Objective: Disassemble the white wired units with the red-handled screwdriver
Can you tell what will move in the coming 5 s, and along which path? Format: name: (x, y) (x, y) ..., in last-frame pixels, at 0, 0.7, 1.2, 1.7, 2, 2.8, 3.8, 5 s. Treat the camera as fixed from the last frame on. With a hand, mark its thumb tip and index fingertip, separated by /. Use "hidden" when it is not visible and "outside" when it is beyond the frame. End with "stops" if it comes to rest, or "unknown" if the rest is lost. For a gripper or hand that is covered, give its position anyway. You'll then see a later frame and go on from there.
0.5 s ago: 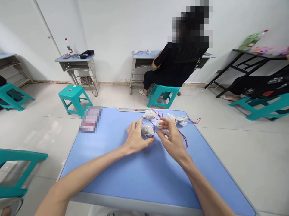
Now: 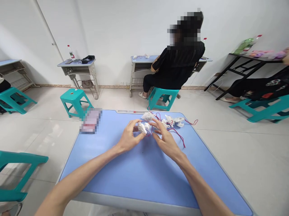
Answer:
white plastic unit with red cord: (144, 128) (125, 130) (124, 132) (123, 134) (124, 133) (123, 135) (119, 132) (119, 133)
small round white cap: hidden hidden hidden hidden hidden hidden (131, 121) (120, 112)
left hand: (146, 134)/(144, 122) (130, 133)/(128, 123) (129, 139)/(128, 126) (129, 140)/(126, 131) (129, 140)/(127, 131) (129, 142)/(126, 133) (125, 136)/(121, 128) (125, 137)/(121, 128)
right hand: (152, 133)/(151, 119) (134, 141)/(131, 135) (129, 134)/(125, 131) (130, 137)/(124, 134) (129, 136)/(125, 135) (130, 136)/(124, 134) (129, 122)/(129, 119) (121, 114)/(118, 110)

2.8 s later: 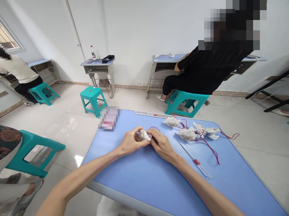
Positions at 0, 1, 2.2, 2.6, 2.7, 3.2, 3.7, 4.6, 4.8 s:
small round white cap: hidden (153, 122) (139, 111) (139, 111) (139, 111) (139, 111) (140, 111) (134, 114) (135, 115)
left hand: (150, 143)/(146, 134) (146, 137)/(141, 128) stops
right hand: (150, 138)/(144, 134) (151, 123)/(150, 120) (140, 113)/(137, 109) (140, 114)/(136, 108) (140, 114)/(136, 108) (140, 114)/(136, 110) (146, 115)/(141, 106) (135, 117)/(130, 114) (134, 118)/(130, 114)

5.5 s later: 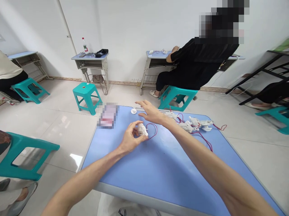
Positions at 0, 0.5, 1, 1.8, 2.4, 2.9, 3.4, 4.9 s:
white plastic unit with red cord: (140, 130) (144, 130) (146, 133) (149, 132) (147, 134) (149, 138) stops
red-handled screwdriver: (193, 151) (193, 151) (193, 151) (193, 151) (193, 151) (193, 151) (190, 147) (167, 130)
left hand: (148, 137)/(144, 123) (151, 137)/(144, 125) (151, 143)/(149, 128) (148, 137)/(146, 122) (154, 143)/(150, 129) (153, 145)/(152, 131) (151, 144)/(152, 130) (152, 146)/(151, 134)
right hand: (140, 114)/(135, 104) (154, 149)/(147, 144) (155, 160)/(146, 151) (153, 137)/(149, 129) (157, 141)/(152, 133) (151, 168)/(143, 162) (192, 151)/(186, 146) (170, 127)/(171, 124)

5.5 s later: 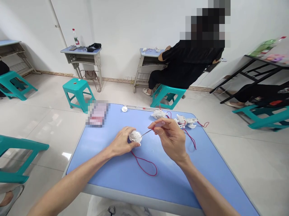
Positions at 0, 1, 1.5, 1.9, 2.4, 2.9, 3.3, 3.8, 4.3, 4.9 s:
right hand: (155, 127)/(155, 124) (157, 128)/(157, 126) (155, 129)/(156, 126) (154, 127)/(153, 125) (153, 127)/(152, 127) (155, 124)/(151, 123) (157, 124)/(151, 120) (148, 127)/(149, 120) (153, 127)/(151, 120) (147, 129)/(147, 125)

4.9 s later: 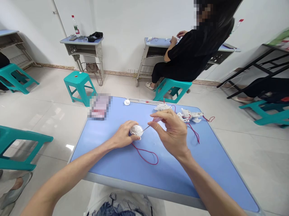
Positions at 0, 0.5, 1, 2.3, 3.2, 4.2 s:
red-handled screwdriver: (153, 123) (153, 122) (154, 124) (156, 125) (158, 125) (159, 137)
right hand: (150, 121)/(151, 117) (157, 121)/(153, 112) (155, 122)/(156, 113) (156, 123)/(155, 117) (163, 123)/(159, 116) (167, 150)/(157, 152)

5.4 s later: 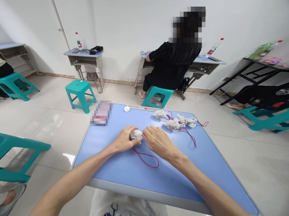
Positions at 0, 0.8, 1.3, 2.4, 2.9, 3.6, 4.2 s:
tiny screw: hidden (142, 132) (142, 134) (125, 117) stops
right hand: (145, 134)/(146, 138) (147, 135)/(142, 134) (144, 135)/(143, 137) (127, 116)/(125, 118) (128, 116)/(125, 118) (150, 130)/(145, 130) (165, 145)/(158, 151)

